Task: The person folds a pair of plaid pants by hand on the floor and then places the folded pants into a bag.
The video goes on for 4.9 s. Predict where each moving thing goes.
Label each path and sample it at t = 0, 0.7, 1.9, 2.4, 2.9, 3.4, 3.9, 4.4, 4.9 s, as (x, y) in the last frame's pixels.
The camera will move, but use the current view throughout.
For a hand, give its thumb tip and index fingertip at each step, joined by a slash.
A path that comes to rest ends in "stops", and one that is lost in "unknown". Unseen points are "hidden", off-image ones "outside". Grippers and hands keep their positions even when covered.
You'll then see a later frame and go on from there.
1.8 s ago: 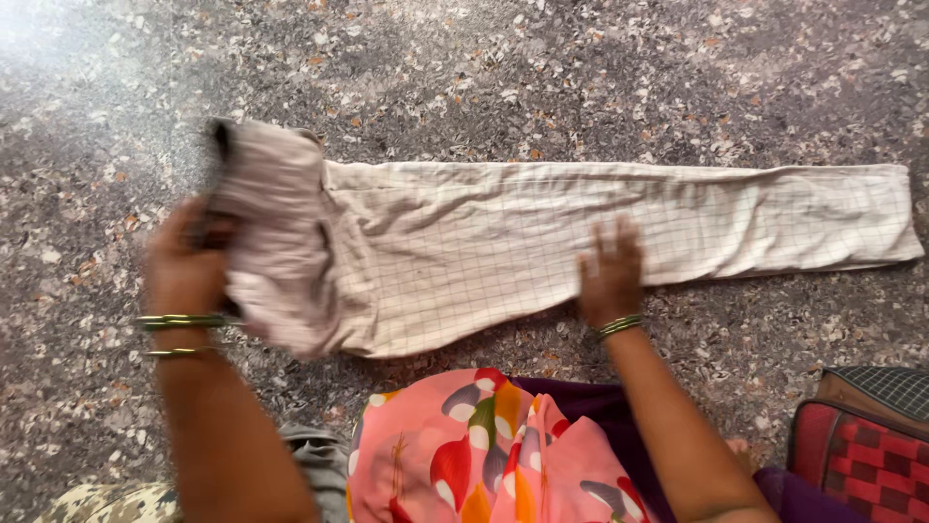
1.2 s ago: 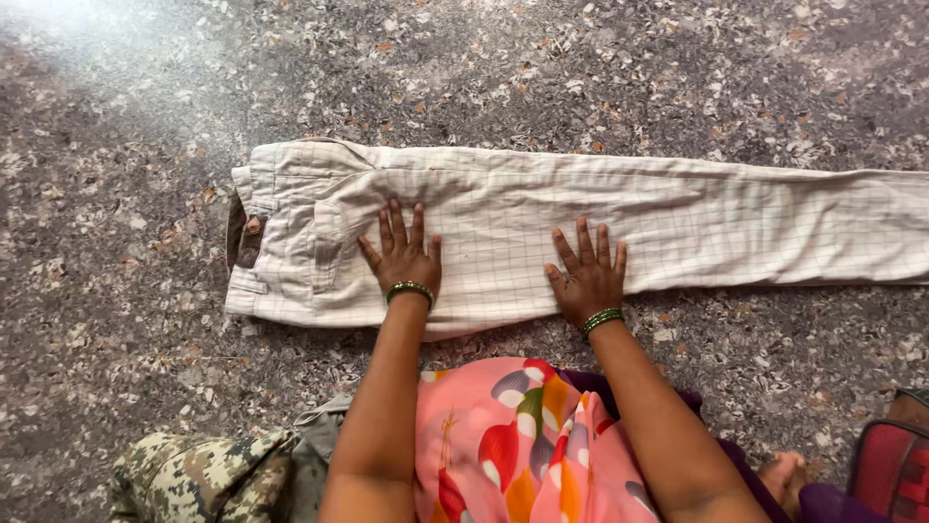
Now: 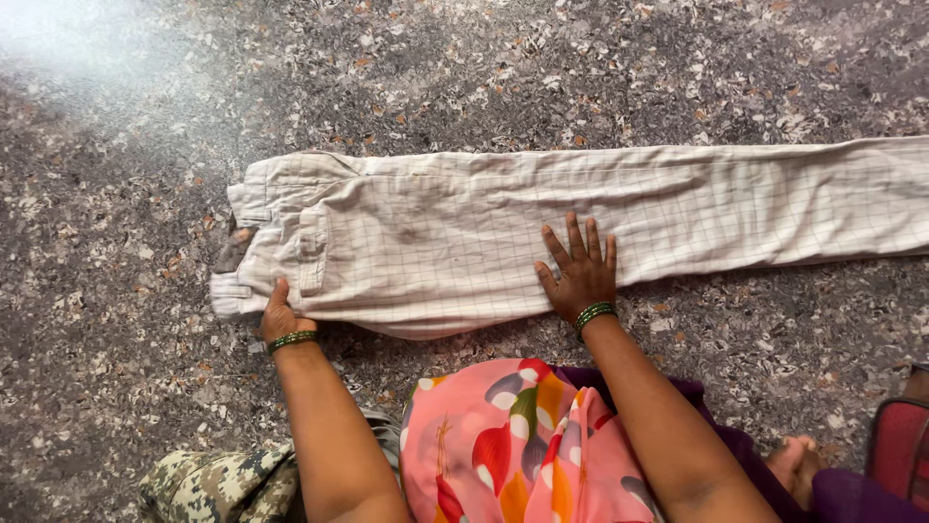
white plaid pants: (508, 232) (586, 196) (603, 208) (610, 207) (594, 211) (575, 210) (581, 206) (601, 198) (590, 197)
left hand: (281, 278)/(283, 269) (460, 323)/(487, 294) (423, 213)/(388, 212) (426, 219)/(383, 222) (430, 215)/(414, 216) (430, 222)/(399, 212) (506, 214)/(472, 193) (512, 199)/(505, 183) (498, 214)/(456, 214)
right hand: (540, 266)/(546, 229) (545, 263)/(551, 224) (533, 250)/(562, 226) (546, 200)/(569, 180) (479, 233)/(489, 196) (449, 242)/(447, 215) (508, 217)/(492, 202) (556, 253)/(574, 221) (594, 234)/(614, 183)

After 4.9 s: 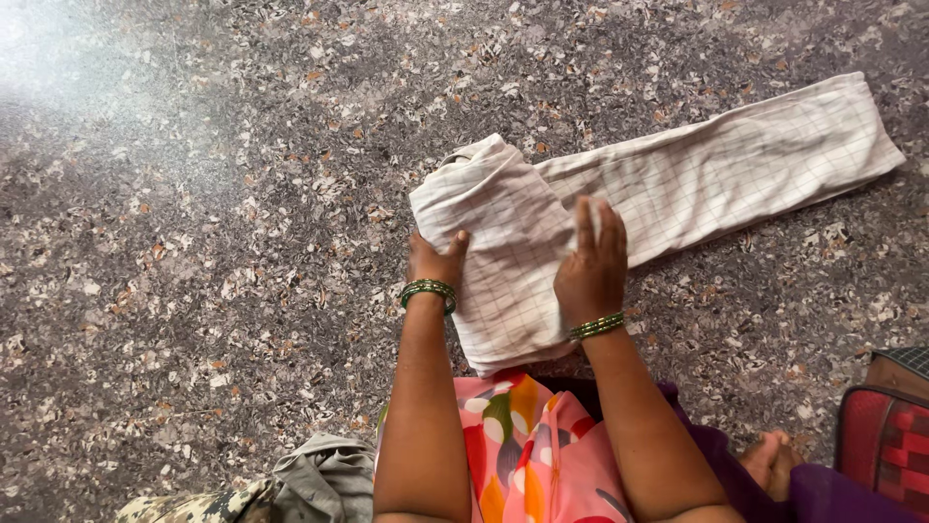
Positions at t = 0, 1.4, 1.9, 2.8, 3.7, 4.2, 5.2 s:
white plaid pants: (559, 211) (511, 245) (518, 243) (504, 227) (533, 230) (638, 193) (458, 240)
left hand: (468, 236)/(424, 238) (473, 226)/(444, 192) (495, 227)/(444, 182) (424, 217)/(368, 229) (473, 228)/(397, 225) (413, 207)/(427, 200) (216, 282)/(166, 304)
right hand: (568, 248)/(583, 196) (473, 246)/(463, 221) (552, 250)/(537, 233) (503, 231)/(544, 184) (539, 243)/(587, 199) (530, 244)/(541, 224) (355, 351)/(329, 302)

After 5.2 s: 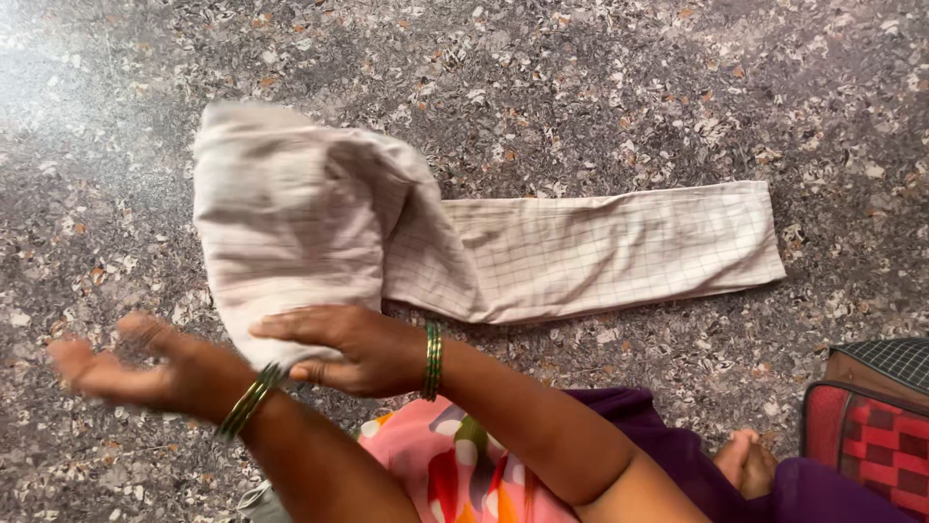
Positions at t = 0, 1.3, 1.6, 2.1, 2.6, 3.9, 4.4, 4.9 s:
white plaid pants: (414, 247) (354, 271) (409, 282) (409, 282) (394, 299) (402, 289) (400, 282) (392, 286)
left hand: (147, 298)/(90, 324) (33, 343)/outside (164, 326)/(127, 319) (318, 288)/(284, 266) (520, 285)/(499, 254) (541, 280)/(527, 263) stops
right hand: (307, 367)/(277, 316) (668, 231)/(685, 193) (671, 237)/(688, 200) (771, 229)/(799, 198) (796, 246)/(820, 244) (616, 286)/(628, 260) (849, 235)/(878, 243) (830, 245)/(872, 257)

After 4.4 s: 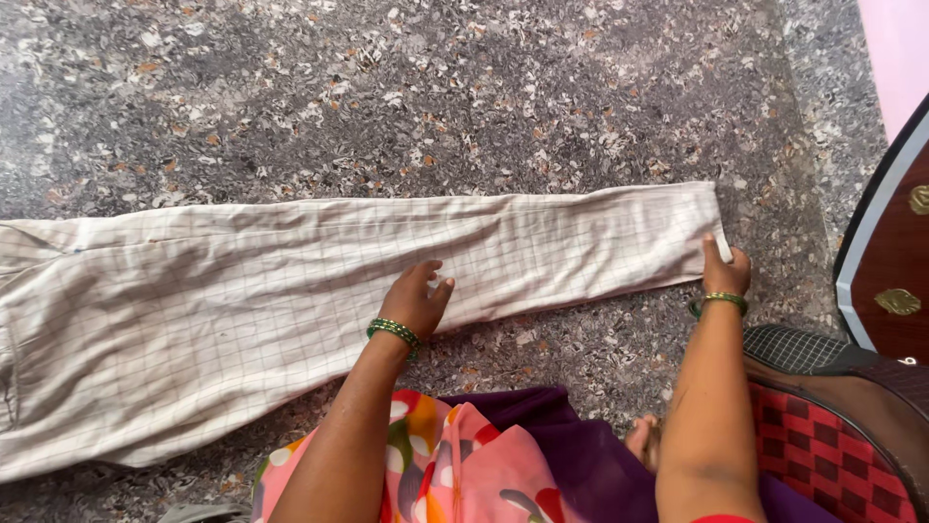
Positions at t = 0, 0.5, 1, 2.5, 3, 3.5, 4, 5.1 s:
white plaid pants: (298, 291) (292, 292) (245, 327) (239, 318) (279, 321) (295, 314) (300, 315) (307, 312)
left hand: (451, 283)/(439, 266) (451, 278)/(439, 263) (428, 265)/(415, 254) (484, 292)/(475, 248) (469, 274)/(466, 247) (443, 263)/(436, 259) (431, 265)/(411, 276) (453, 261)/(431, 259)
right hand: (708, 237)/(728, 244) (695, 245)/(724, 255) (648, 239)/(656, 233) (569, 251)/(584, 240) (641, 259)/(666, 245) (427, 319)/(435, 292) (459, 273)/(473, 232) (517, 268)/(546, 240)

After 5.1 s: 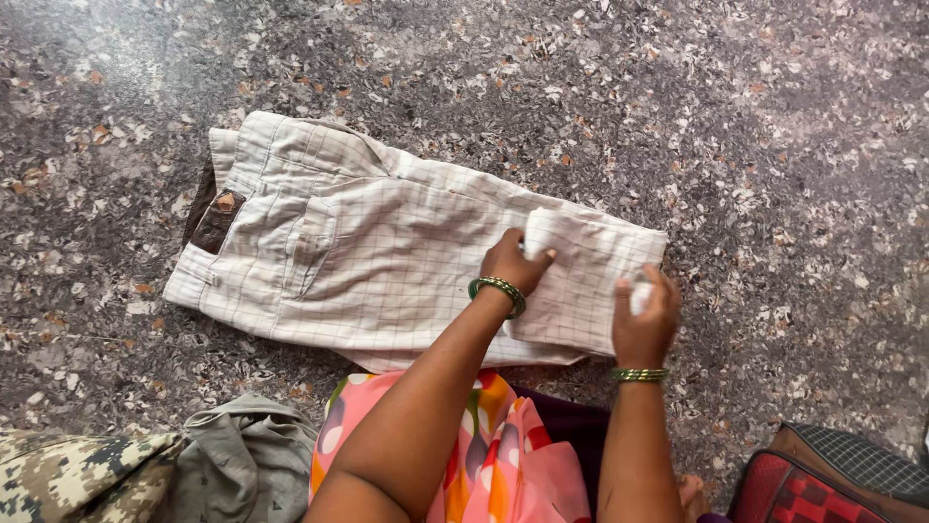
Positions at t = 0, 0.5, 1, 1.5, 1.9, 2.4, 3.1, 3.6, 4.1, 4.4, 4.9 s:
white plaid pants: (406, 259) (456, 259) (448, 264) (439, 251) (463, 259) (441, 245) (402, 243) (501, 257) (555, 253) stops
left hand: (555, 256)/(528, 246) (566, 260)/(554, 234) (544, 292)/(539, 248) (543, 286)/(538, 248) (540, 287)/(535, 248) (476, 223)/(519, 220) (356, 182)/(313, 155) (503, 196)/(481, 152) (483, 222)/(441, 181) (468, 211)/(438, 193) (541, 246)/(544, 202)
right hand: (614, 281)/(647, 264) (842, 317)/(901, 307) (653, 296)/(719, 279) (710, 304)/(734, 279) outside (657, 268)/(669, 236) (571, 249)/(619, 243) (673, 262)/(719, 263) (528, 259)/(556, 224) (508, 272)/(527, 229) (684, 273)/(731, 265)

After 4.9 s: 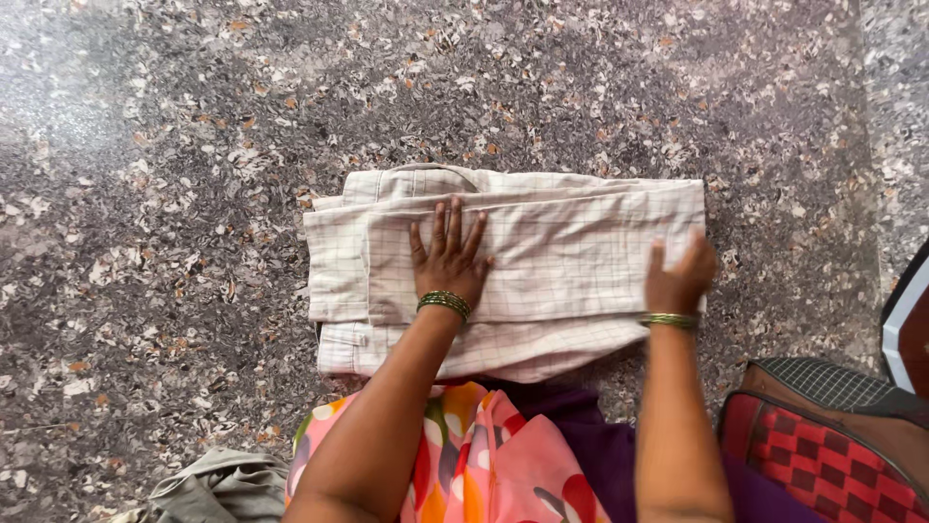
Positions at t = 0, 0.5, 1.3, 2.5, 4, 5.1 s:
white plaid pants: (501, 272) (517, 274) (421, 256) (406, 263) (452, 266) outside
left hand: (489, 254)/(481, 209) (488, 230)/(477, 188) (321, 221)/(312, 211) (389, 192)/(370, 158) (392, 246)/(339, 229) outside/(803, 431)
right hand: (642, 248)/(685, 229) (712, 274)/(711, 258) (351, 295)/(352, 259) (389, 251)/(388, 208) (497, 250)/(500, 237) outside

